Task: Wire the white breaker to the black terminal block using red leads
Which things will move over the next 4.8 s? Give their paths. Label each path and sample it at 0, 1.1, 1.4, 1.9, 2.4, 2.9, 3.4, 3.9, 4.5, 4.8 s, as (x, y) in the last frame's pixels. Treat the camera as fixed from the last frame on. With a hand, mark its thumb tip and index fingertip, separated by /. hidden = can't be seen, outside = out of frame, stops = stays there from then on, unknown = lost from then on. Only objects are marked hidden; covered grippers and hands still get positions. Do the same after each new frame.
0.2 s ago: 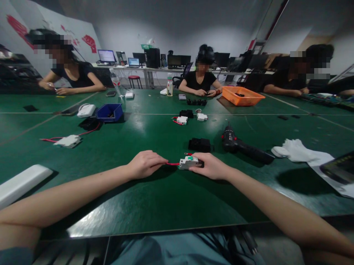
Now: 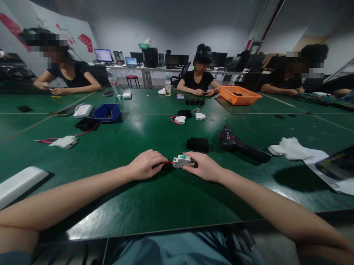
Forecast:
white circuit breaker: (183, 161) (166, 146) (165, 144) (166, 144) (166, 144) (165, 143) (168, 151) stops
red lead wire: (193, 156) (193, 156) (193, 156) (193, 156) (193, 156) (193, 156) (193, 156) (193, 156) (202, 148) (195, 156)
black cordless drill: (238, 144) (233, 142) (229, 140) (211, 149) (207, 161) (220, 146) (230, 138) (238, 145) stops
left hand: (163, 165)/(169, 163) (156, 148)/(158, 145) (155, 148)/(157, 145) (156, 149)/(157, 146) (157, 149)/(157, 146) (157, 148)/(157, 146) (159, 154)/(161, 151) stops
right hand: (184, 168)/(181, 159) (234, 148)/(236, 142) (226, 144)/(232, 141) (207, 155)/(197, 158) (195, 171)/(191, 174) (209, 152)/(203, 150) (227, 144)/(232, 142) (214, 143)/(212, 140) (200, 151)/(202, 149) (196, 158)/(194, 156)

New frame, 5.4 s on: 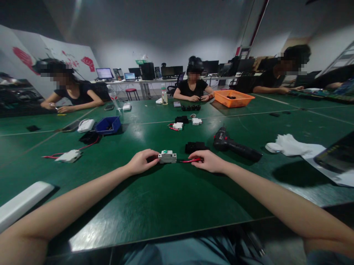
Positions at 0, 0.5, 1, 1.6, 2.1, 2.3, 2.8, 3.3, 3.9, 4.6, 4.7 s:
red lead wire: (191, 160) (184, 158) stops
black cordless drill: (232, 145) (232, 145) (232, 145) (232, 145) (232, 145) (229, 142) (225, 141) (224, 136) (208, 157) (203, 156) (203, 157)
left hand: (159, 160)/(161, 157) (159, 160)/(161, 157) (159, 160)/(162, 157) (159, 160)/(160, 156) (161, 162)/(164, 148) (162, 165)/(170, 151) (160, 163)/(166, 153) stops
right hand: (193, 164)/(189, 161) (191, 161)/(185, 160) (189, 161)/(184, 160) (187, 163)/(182, 158) (206, 146)/(203, 138) (227, 147)/(226, 134) (225, 148)/(229, 143) (221, 142)/(214, 141) (212, 163)/(199, 164) (207, 163)/(198, 164) (208, 161)/(197, 162)

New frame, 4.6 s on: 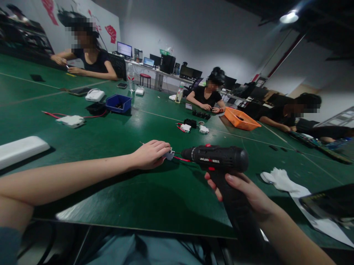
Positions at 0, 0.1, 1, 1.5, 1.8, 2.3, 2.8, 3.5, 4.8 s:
black cordless drill: (222, 168) (222, 168) (230, 157) stops
black terminal block: (199, 154) (199, 154) (199, 154) (199, 154) (199, 155) (199, 155) (200, 155) (206, 159) (197, 163)
right hand: (224, 175)/(210, 173) (225, 174)/(210, 170) (225, 160)/(231, 162) (222, 159)/(222, 151) (204, 168)/(201, 164) (212, 165)/(212, 165) (208, 167)/(207, 160) (219, 154)/(217, 163) (220, 165)/(221, 163)

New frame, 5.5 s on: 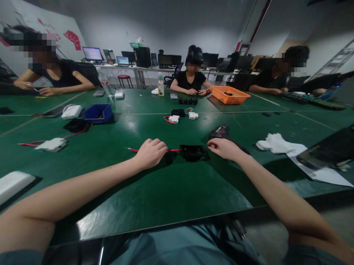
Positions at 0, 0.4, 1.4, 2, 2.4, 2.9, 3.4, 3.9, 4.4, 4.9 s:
black cordless drill: (222, 135) (222, 135) (222, 135) (222, 135) (222, 135) (222, 135) (241, 123) (231, 145) (218, 144) (218, 143)
right hand: (209, 147)/(208, 146) (209, 147)/(209, 147) (185, 147)/(186, 147) (186, 144)/(188, 145) (221, 141)/(232, 137) (218, 141)/(225, 142) (232, 131)/(226, 125) (229, 150)/(218, 159) (218, 147)/(211, 157) (217, 146)/(212, 157)

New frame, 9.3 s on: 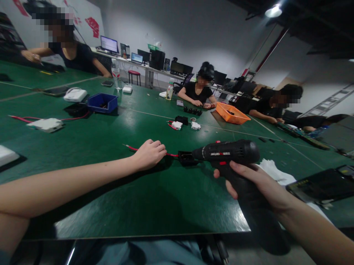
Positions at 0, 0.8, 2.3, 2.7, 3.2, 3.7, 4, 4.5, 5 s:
black cordless drill: (235, 163) (236, 165) (226, 160) (238, 169) stops
left hand: (165, 154)/(163, 154) (165, 154)/(163, 154) (165, 155)/(165, 153) (165, 155)/(164, 154) (166, 156)/(166, 153) (181, 167)/(185, 154) (182, 162)/(183, 156) stops
right hand: (226, 160)/(216, 168) (229, 162)/(216, 172) (222, 155)/(219, 141) (207, 153)/(206, 151) (205, 156)/(206, 156) stops

